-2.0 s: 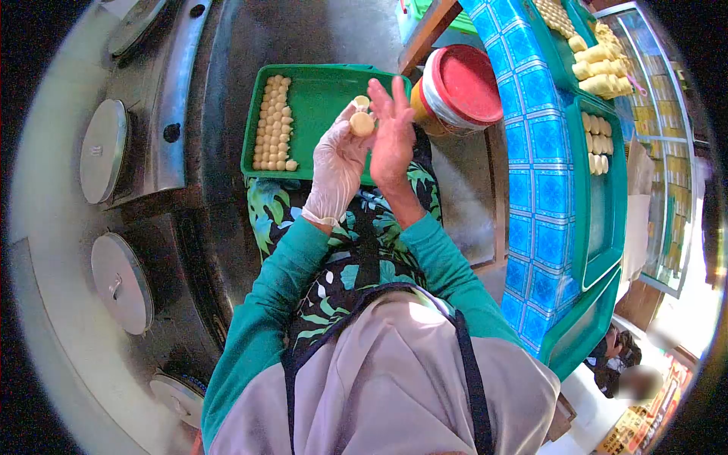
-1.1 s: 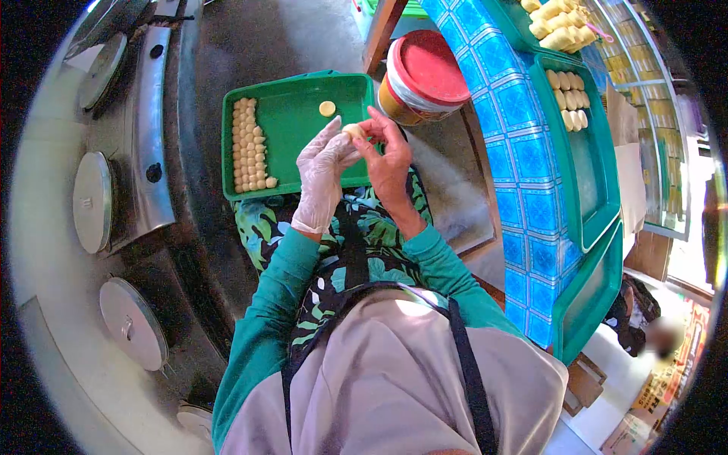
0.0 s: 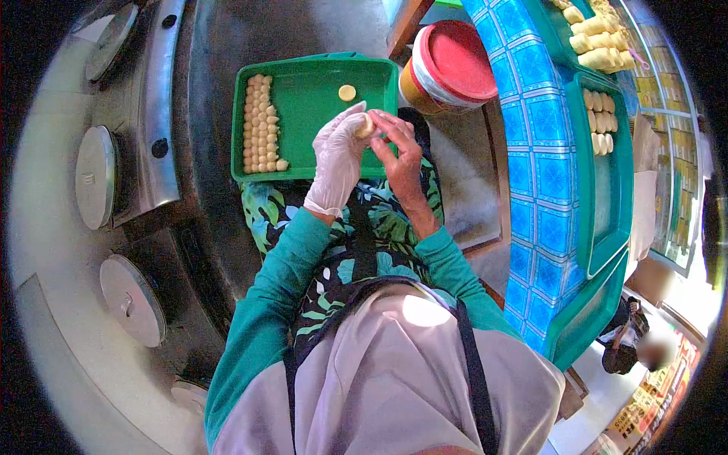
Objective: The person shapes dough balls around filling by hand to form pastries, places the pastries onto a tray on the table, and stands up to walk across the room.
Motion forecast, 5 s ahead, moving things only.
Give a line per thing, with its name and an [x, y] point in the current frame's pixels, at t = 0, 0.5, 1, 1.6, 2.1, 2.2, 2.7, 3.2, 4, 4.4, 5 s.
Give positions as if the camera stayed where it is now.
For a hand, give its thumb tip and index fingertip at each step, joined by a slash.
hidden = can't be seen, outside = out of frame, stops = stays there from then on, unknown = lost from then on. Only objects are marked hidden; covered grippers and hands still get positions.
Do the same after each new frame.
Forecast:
round pale dough pastry: [363, 126] [326, 134] [349, 148] [338, 155] [329, 139] [329, 142] [319, 152] [323, 154] [324, 144] stops
left hand: [357, 115]/[360, 104] [318, 128]/[320, 113] [355, 140]/[360, 127] [343, 143]/[346, 141] [336, 144]/[342, 142] [334, 147]/[338, 146] [314, 137]/[322, 133] [319, 133]/[328, 128] [318, 138]/[324, 124] [312, 134]/[320, 124] [321, 139]/[321, 124]
right hand: [377, 139]/[377, 114] [370, 143]/[368, 141] [354, 134]/[355, 129] [349, 144]/[351, 140] [342, 143]/[344, 134] [342, 143]/[344, 135] [354, 128]/[352, 120] [328, 138]/[330, 133] [344, 140]/[345, 141] [343, 141]/[346, 141] [338, 154]/[331, 147]

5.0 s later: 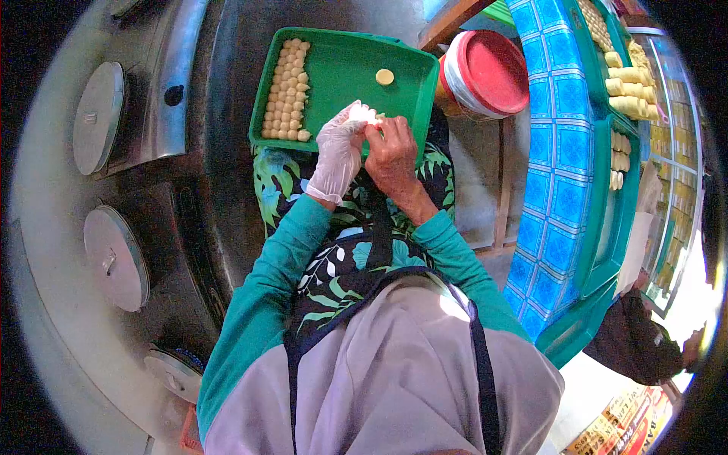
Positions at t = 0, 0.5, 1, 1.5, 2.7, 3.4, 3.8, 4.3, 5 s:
round pale dough pastry: [363, 123] [369, 123] [359, 117] [374, 110] [391, 115] [438, 124] [450, 139] [647, 243] [623, 182]
left hand: [358, 116]/[359, 102] [364, 114]/[365, 97] [345, 103]/[363, 90] [354, 99]/[377, 96] [390, 112]/[395, 101] [447, 122]/[447, 106] [454, 134]/[455, 117] [382, 78]/[398, 76] outside
right hand: [374, 135]/[370, 126] [385, 136]/[376, 120] [372, 136]/[374, 115] [376, 127]/[387, 88] [389, 125]/[393, 112] [437, 130]/[443, 112] [449, 141]/[454, 124] [642, 246]/[646, 236] [630, 192]/[627, 188]

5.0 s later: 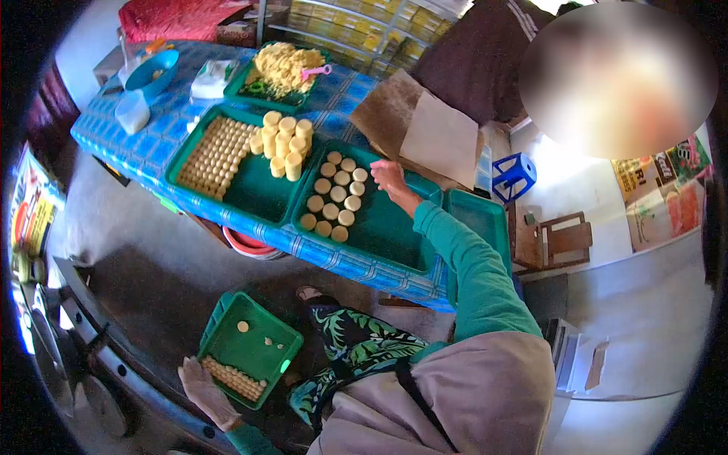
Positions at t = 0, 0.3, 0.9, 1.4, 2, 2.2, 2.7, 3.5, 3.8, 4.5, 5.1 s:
left hand: [181, 376]/[183, 359] [174, 388]/[182, 371] [213, 375]/[220, 361] [311, 281]/[316, 273] [298, 191]/[307, 190] [311, 179]/[321, 185] [385, 178]/[386, 182] [489, 210]/[487, 213] [489, 200]/[487, 204] [551, 266]/[539, 262] [531, 240]/[525, 241]
right hand: [371, 170]/[368, 168] [439, 248]/[433, 243] [492, 312]/[487, 308] [529, 223]/[524, 219] [531, 270]/[527, 265] [526, 284]/[522, 279] [533, 300]/[531, 294] [556, 314]/[555, 310] [548, 308]/[548, 305] [562, 292]/[554, 286] [541, 275]/[536, 276]

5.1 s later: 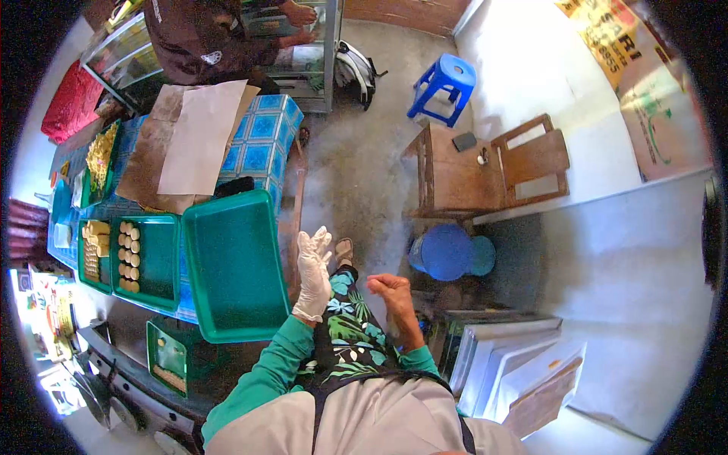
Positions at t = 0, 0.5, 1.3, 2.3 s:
left hand: [298, 238]/[322, 229] [289, 168]/[309, 164] [289, 146]/[292, 154] [260, 53]/[264, 68]
right hand: [371, 278]/[366, 279] [401, 213]/[399, 213] [442, 184]/[443, 185] [339, 40]/[337, 42]

